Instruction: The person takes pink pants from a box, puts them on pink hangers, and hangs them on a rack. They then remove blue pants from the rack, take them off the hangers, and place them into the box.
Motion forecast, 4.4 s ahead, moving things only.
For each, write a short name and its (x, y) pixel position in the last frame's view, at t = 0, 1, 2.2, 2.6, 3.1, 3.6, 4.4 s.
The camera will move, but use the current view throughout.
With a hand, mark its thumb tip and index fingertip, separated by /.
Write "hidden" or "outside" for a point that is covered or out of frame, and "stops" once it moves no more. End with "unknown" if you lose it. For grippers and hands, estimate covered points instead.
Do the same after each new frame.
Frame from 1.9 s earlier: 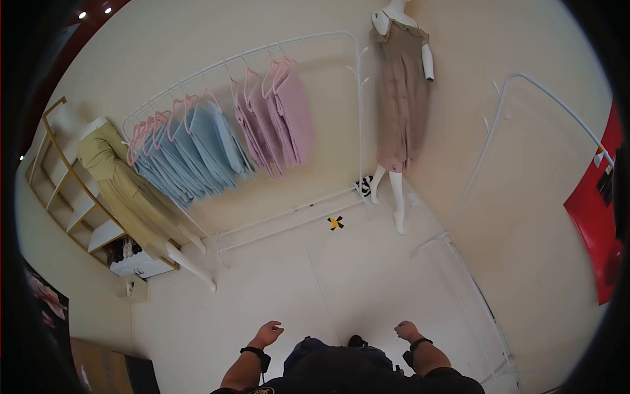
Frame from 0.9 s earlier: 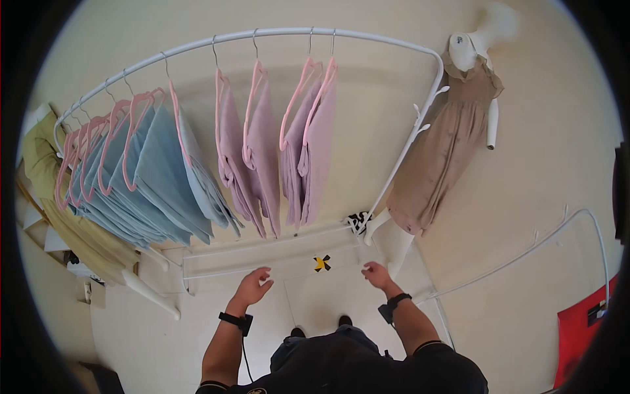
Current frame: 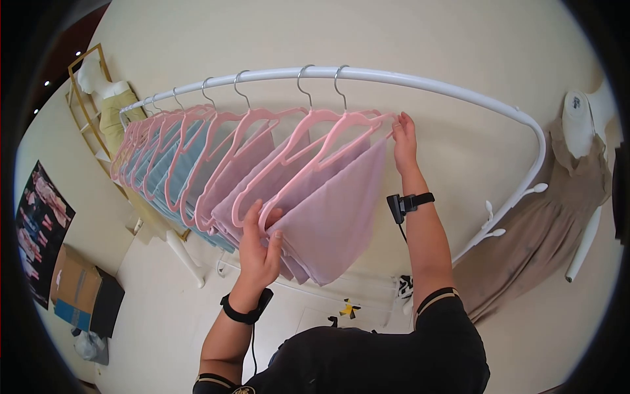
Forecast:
pink pants: (333, 217) (228, 314) (142, 317) (110, 301) (94, 304) (93, 299) (78, 296)
pink plastic hanger: (335, 143) (167, 281) (106, 293) (85, 282) (68, 287) (70, 292) (79, 280)
left hand: (279, 231)/(258, 200) (124, 313)/(136, 312) (109, 314)/(108, 317) (86, 307)/(81, 304) (79, 315)/(76, 317) (71, 295)/(73, 299) (49, 286)/(51, 285)
right hand: (393, 124)/(401, 113) (260, 254)/(269, 251) (113, 283)/(115, 280) (92, 272)/(94, 269) (72, 274)/(73, 272) (73, 280)/(75, 278) (84, 275)/(86, 273)

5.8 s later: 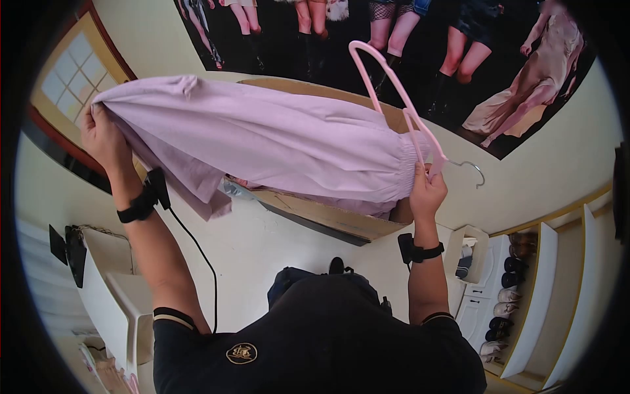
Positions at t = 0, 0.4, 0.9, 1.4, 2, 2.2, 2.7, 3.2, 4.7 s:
pink pants: (276, 138) (302, 61) (299, 92) (298, 113) (306, 125) (278, 113) (335, 106) (335, 106) hidden
pink plastic hanger: (408, 118) (427, 108) (341, 106) (347, 129) (357, 127) (441, 135) (411, 128) (330, 173) (141, 365)
left hand: (97, 104)/(102, 95) (157, 39)/(156, 39) (327, 135)/(329, 107) (297, 138)/(308, 126) (284, 134)/(293, 126) (258, 105)/(262, 98) (335, 137)/(336, 115) (275, 191)/(280, 156) (171, 390)/outside
right hand: (420, 165)/(420, 170) (433, 157)/(431, 162) (367, 148)/(372, 150) (360, 155)/(365, 162) (382, 155)/(385, 161) (433, 164)/(429, 168) (423, 164)/(421, 169) (364, 179)/(372, 184) (132, 333)/(118, 322)

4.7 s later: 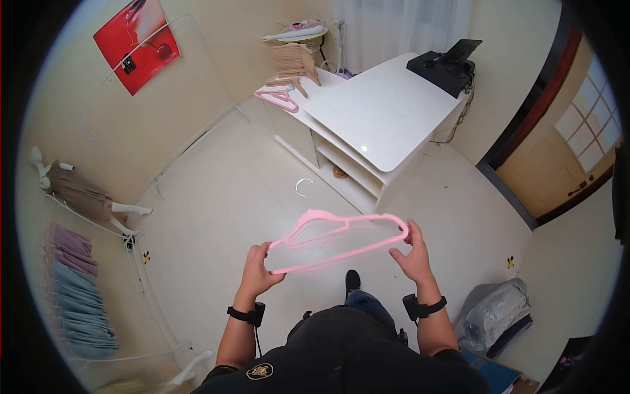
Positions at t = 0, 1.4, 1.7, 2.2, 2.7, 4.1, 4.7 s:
pink plastic hanger: (330, 236) (247, 93) (264, 88) (274, 91) (275, 94) stops
left hand: (282, 272)/(272, 245) (234, 119)/(233, 107) (245, 102)/(248, 87) (253, 102)/(259, 91) (257, 101)/(265, 93) (261, 102)/(270, 94) (268, 97)/(273, 91)
right hand: (389, 250)/(409, 220) (270, 107)/(276, 93) (288, 101)/(292, 91) (288, 101)/(291, 93) (280, 105)/(287, 97) (283, 107)/(291, 101) (284, 109)/(294, 101)

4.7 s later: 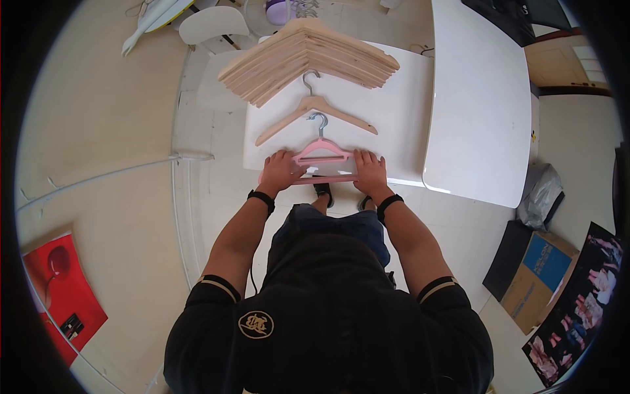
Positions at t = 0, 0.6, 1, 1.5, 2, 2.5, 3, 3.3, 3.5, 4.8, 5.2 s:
pink plastic hanger: (322, 160) (325, 160) (322, 160) (317, 162) (314, 175) stops
left hand: (298, 173)/(290, 150) (306, 157)/(302, 153) (293, 177)/(284, 150) (272, 194)/(255, 164) (282, 240)/(274, 236) unknown
right hand: (358, 179)/(357, 151) (361, 173)/(360, 153) (358, 185)/(360, 150) (361, 189)/(368, 154) (379, 182)/(380, 175) (350, 185)/(348, 181) (293, 264)/(290, 259) (277, 282)/(275, 277) (272, 292)/(270, 286) (235, 364)/(234, 361) outside

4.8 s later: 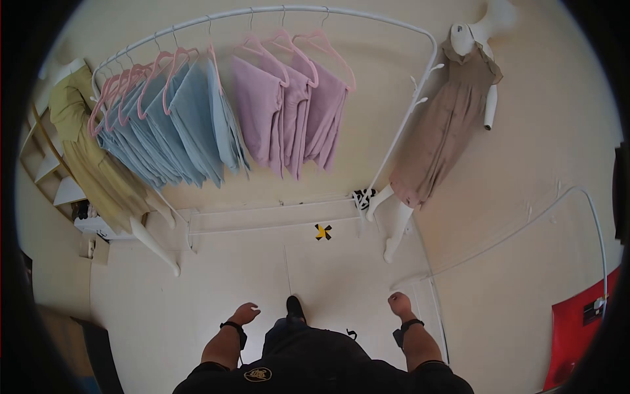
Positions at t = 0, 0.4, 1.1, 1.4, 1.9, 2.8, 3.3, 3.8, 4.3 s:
pink pants: (326, 116) (326, 116) (326, 116) (299, 111) (303, 117) (259, 275) (229, 323) (185, 323) (141, 307)
pink plastic hanger: (327, 53) (327, 53) (327, 53) (311, 53) (322, 40) (230, 246) (180, 327) (119, 306) (95, 298)
left hand: (260, 312)/(256, 309) (291, 201)/(292, 186) (357, 100)/(362, 84) (339, 93)/(334, 80) (316, 88)/(326, 76) (212, 329)/(207, 324) (187, 388)/(181, 387) (151, 350)/(146, 356) (98, 325)/(100, 320)
right hand: (389, 299)/(390, 297) (365, 177)/(367, 176) (317, 43)/(310, 46) (301, 38)/(293, 40) (329, 33)/(322, 31) (258, 201)/(264, 194) (191, 279)/(191, 276) (122, 273)/(125, 267) (101, 280)/(104, 274)

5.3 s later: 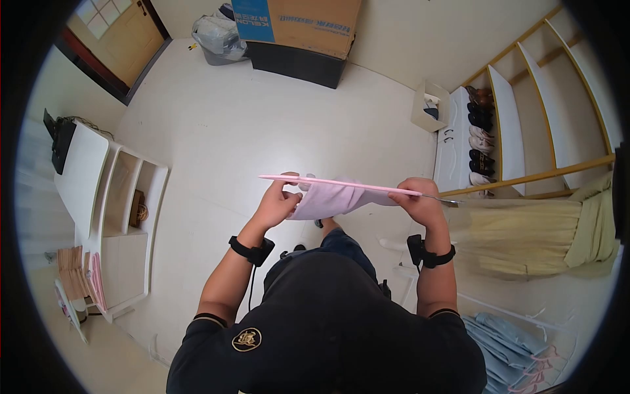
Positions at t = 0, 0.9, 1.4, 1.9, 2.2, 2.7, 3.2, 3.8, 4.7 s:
pink pants: (330, 200) (282, 27) outside outside outside outside outside stops
pink plastic hanger: (354, 186) (336, 55) (327, 25) outside outside outside outside outside (186, 25)
left hand: (300, 193)/(304, 182) outside outside outside outside outside outside outside (197, 54)/(176, 51)
right hand: (388, 194)/(398, 194) (367, 56)/(375, 55) (351, 29)/(357, 28) outside outside (421, 7)/(423, 10) outside outside (180, 40)/(178, 45)

